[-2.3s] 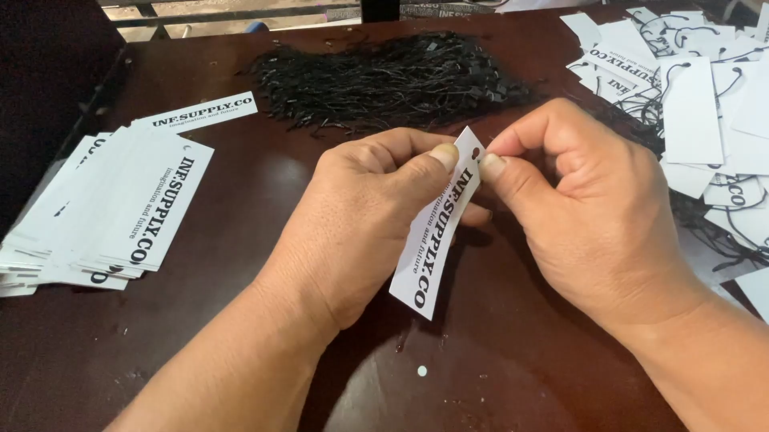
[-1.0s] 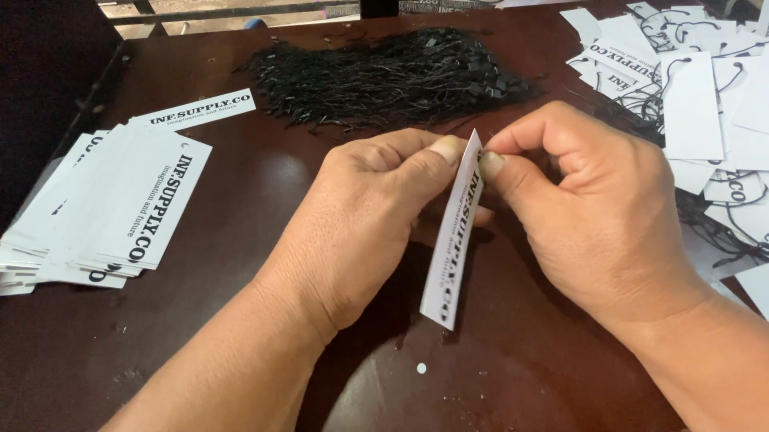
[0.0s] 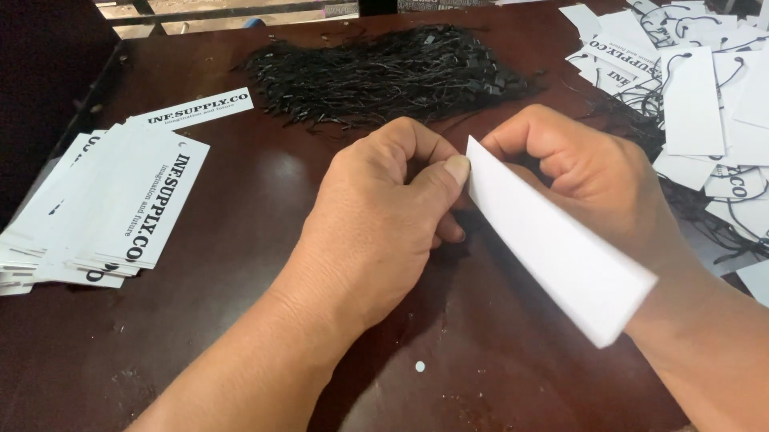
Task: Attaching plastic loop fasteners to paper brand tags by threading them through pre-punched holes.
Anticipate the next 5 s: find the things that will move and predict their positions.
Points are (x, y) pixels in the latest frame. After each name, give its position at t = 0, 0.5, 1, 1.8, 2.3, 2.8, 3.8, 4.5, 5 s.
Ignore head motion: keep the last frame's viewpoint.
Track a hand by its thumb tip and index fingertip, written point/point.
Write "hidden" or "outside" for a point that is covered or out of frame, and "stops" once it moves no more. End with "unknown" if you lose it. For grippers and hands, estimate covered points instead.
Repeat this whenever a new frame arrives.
white paper brand tag: (555, 246) (512, 240) (494, 202) (518, 169) (532, 170) (570, 143) (635, 96) (748, 106) (748, 106)
black string loop fastener: hidden hidden (456, 136) (461, 106) (442, 112) (533, 91) (645, 41) (732, 81) (732, 81)
left hand: (457, 163)/(461, 187) (434, 167)/(443, 190) (404, 148)/(419, 159) (370, 118)/(359, 130) (347, 114)/(385, 112) (367, 125)/(351, 132) (413, 156)/(416, 156) (392, 151)/(401, 150) (342, 142)/(355, 146)
right hand: (492, 173)/(477, 186) (491, 184)/(450, 183) (519, 152)/(496, 129) (517, 172)/(505, 110) (541, 166)/(528, 126) (581, 145)/(593, 92) (602, 138)/(662, 70) outside (558, 139)/(534, 124)

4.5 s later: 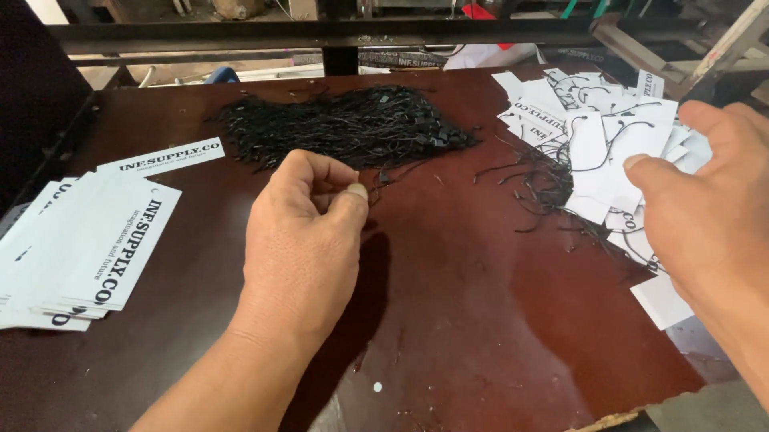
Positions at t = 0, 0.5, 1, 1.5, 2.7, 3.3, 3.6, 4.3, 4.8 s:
black string loop fastener: hidden (370, 187) (370, 187) (370, 192) (402, 161) (424, 196) (466, 182) (480, 172) (474, 160)
left hand: (350, 194)/(358, 194) (307, 187)/(318, 190) (316, 193)/(329, 202) (320, 196)/(327, 205) (372, 206)/(374, 174) (415, 200)/(414, 204) (405, 174)/(410, 180) (416, 177)/(415, 177) (344, 148)/(359, 148)
right hand: (639, 156)/(683, 110) (487, 183)/(469, 170) (424, 176)/(408, 169) (385, 173)/(405, 185) (445, 163)/(426, 160) (438, 198)/(419, 195) (512, 200)/(494, 191) (531, 182)/(515, 169) (565, 181)/(561, 157)

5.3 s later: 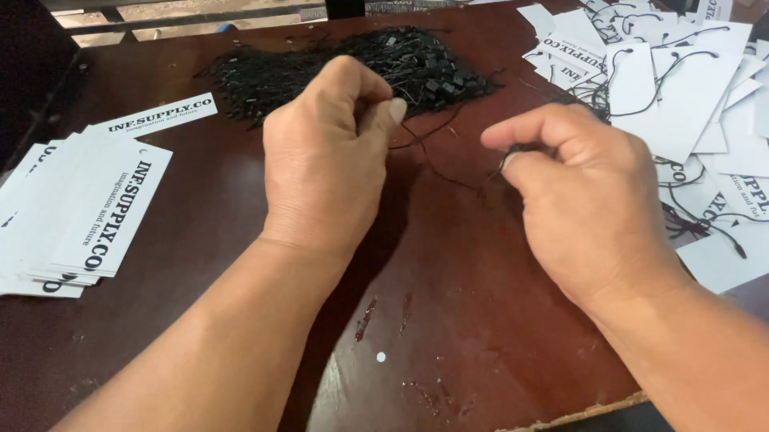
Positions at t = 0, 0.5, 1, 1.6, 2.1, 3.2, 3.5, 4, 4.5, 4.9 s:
white paper brand tag: (119, 208) (119, 208) (119, 208) (119, 208) (119, 208) (119, 208) (119, 208) (119, 208) (131, 185) (102, 188)
black string loop fastener: (463, 180) (438, 129) (414, 136) (416, 152) (424, 153) (446, 132) (452, 171) (451, 183) (454, 188) (456, 192)
left hand: (392, 109)/(383, 111) (423, 144)/(430, 131) (410, 143)/(418, 103) (414, 132)/(405, 101) (409, 136)/(418, 131) (416, 134)/(426, 123) (338, 133)/(344, 121) (101, 207)/(55, 179) (130, 201)/(37, 203) (79, 194)/(52, 231)
right hand: (518, 168)/(485, 146) (468, 171)/(449, 117) (431, 138)/(407, 93) (425, 157)/(409, 135) (432, 151)/(438, 169) (453, 119)/(451, 142) (447, 125)/(449, 151) (443, 134)/(444, 157) stops

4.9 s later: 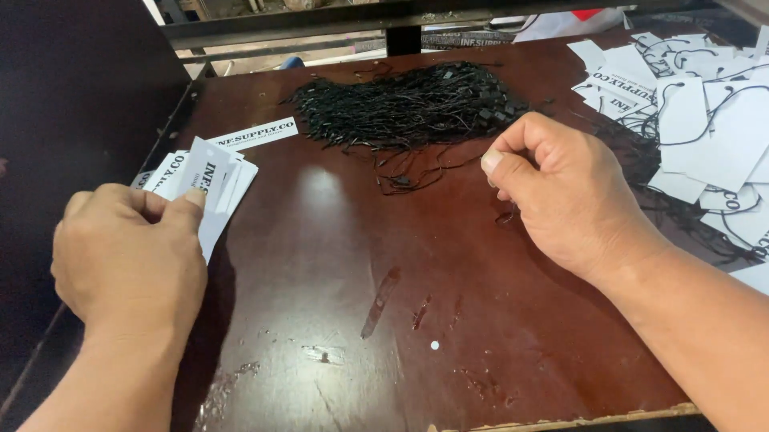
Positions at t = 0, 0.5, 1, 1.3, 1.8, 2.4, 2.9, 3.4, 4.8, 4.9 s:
white paper brand tag: (210, 192) (214, 195) (247, 169) (360, 176) (477, 182) (479, 196) (471, 203) (471, 210) (461, 214) (461, 217)
black string loop fastener: (503, 209) (504, 209) (504, 209) (502, 209) (490, 168) (483, 155) (484, 154) (488, 155) (479, 158) (477, 157)
left hand: (193, 196)/(172, 223) (180, 184)/(169, 219) (223, 164)/(215, 191) (338, 182)/(358, 147) (478, 186)/(491, 159) (468, 173)/(486, 156) (471, 178)/(501, 176) (467, 189)/(505, 168) (457, 146)/(486, 162) (469, 167)/(485, 167)

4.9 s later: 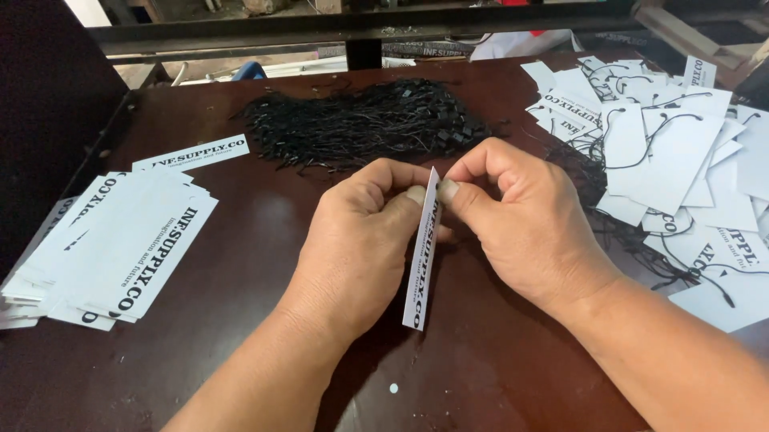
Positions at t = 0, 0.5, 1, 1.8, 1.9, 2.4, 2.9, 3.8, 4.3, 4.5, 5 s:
white paper brand tag: (422, 250) (482, 253) (488, 242) (462, 217) (466, 215) (466, 213) (484, 176) (475, 175) (446, 184) (437, 193) (589, 144)
black string loop fastener: (437, 186) hidden hidden (415, 168) (418, 169) (412, 180) (475, 158) (464, 151) (433, 157) (421, 167) (581, 121)
left hand: (429, 199)/(445, 197) (430, 193)/(428, 216) (419, 192)/(418, 214) (378, 182)/(385, 186) (377, 180)/(384, 186) (371, 165)/(392, 183) (425, 192)/(407, 216) (413, 201)/(404, 230) (408, 206)/(402, 228) (410, 210)/(404, 230) (413, 215)/(407, 235)
right hand: (448, 186)/(450, 198) (449, 196)/(442, 208) (473, 171)/(430, 211) (471, 189)/(456, 182) (475, 184)/(463, 178) (481, 178)/(474, 173) (499, 177)/(509, 128) (494, 171)/(499, 128) (483, 182)/(477, 146) (479, 191)/(469, 158) (615, 142)/(633, 93)

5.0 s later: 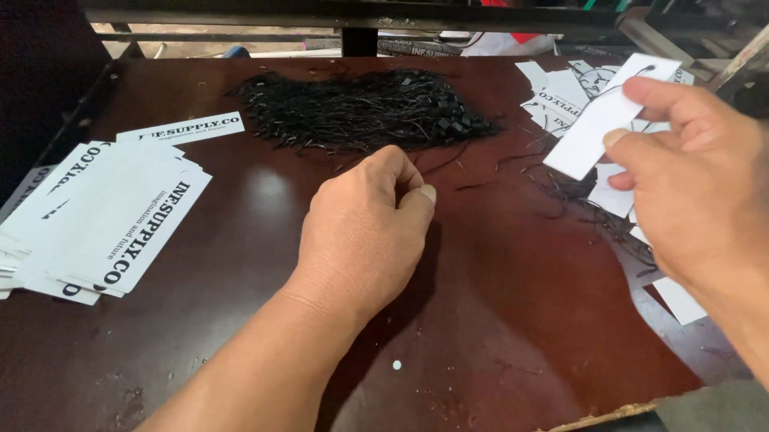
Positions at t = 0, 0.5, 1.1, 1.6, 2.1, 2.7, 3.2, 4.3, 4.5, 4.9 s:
white paper brand tag: (609, 116) (618, 145) stops
black string loop fastener: (604, 92) (616, 112) stops
right hand: (611, 133)/(629, 88) (677, 121)/(688, 86) (513, 149)/(494, 133) (487, 149)/(486, 125) (481, 152)/(488, 131) (484, 154)/(487, 132) (486, 157)/(483, 134) (473, 166)/(465, 145) (474, 166)/(466, 150) (469, 164)/(449, 147)

